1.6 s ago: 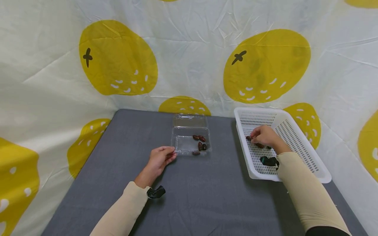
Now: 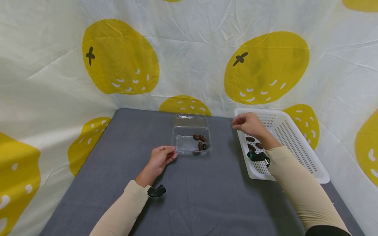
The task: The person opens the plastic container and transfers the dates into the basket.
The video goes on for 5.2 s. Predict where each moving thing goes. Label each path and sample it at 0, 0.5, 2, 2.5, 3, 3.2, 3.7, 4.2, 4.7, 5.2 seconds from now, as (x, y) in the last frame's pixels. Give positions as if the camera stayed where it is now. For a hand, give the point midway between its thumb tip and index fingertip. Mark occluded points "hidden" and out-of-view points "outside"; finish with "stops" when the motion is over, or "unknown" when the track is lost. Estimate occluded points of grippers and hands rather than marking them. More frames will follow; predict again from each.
dark brown date: (196, 137) (196, 137) (190, 141) (188, 140) (191, 137) (194, 136) (203, 134) (211, 133) (221, 133) (232, 133)
right hand: (237, 126) (219, 129) (196, 141) (192, 142) (194, 140) (198, 139) (207, 137) (215, 136) (225, 136) (237, 136)

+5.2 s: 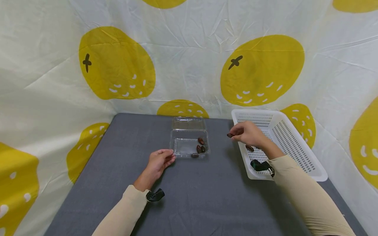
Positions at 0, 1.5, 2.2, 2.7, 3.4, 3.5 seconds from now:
dark brown date: (230, 135) (256, 142) (257, 146) (257, 150) stops
right hand: (235, 137) (260, 144) (262, 149) (264, 148) (249, 131) (246, 129)

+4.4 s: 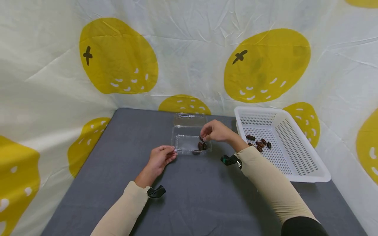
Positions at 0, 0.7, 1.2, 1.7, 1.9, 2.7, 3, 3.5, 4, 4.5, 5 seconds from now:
dark brown date: (196, 152) (196, 152) (192, 152) (187, 148) (188, 144) (206, 136) (218, 136) (235, 136) (250, 138) (259, 141) (266, 142)
right hand: (206, 139) (198, 150) (196, 152) (192, 148) (191, 144) (210, 136) (222, 137) (238, 137) (254, 140) (263, 142) (271, 145)

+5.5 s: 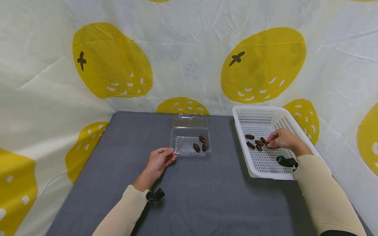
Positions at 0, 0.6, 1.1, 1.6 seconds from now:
right hand: (272, 144) (273, 145) (270, 141) (247, 133)

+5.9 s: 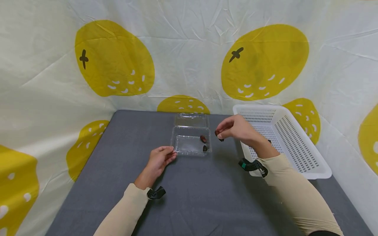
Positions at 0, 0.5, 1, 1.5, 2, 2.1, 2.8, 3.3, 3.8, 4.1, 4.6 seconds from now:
plump brown date: (219, 136) (237, 135) (248, 136) (252, 138) (254, 140) (253, 140) (255, 147) (254, 152) stops
right hand: (221, 135) (240, 134) (251, 135) (256, 138) (257, 140) (256, 140) (257, 145) (258, 142) (248, 125) (229, 125) (206, 134)

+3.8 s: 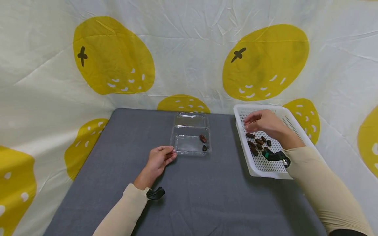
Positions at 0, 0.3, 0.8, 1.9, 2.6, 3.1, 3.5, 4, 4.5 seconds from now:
reddish brown date: (203, 139) (203, 139) (203, 139) (187, 150) (188, 141) (206, 138) (222, 137) (243, 138) (255, 143)
right hand: (248, 126) (230, 126) (206, 134) (191, 152) (192, 145) (209, 139) (226, 138) (246, 139) (259, 144)

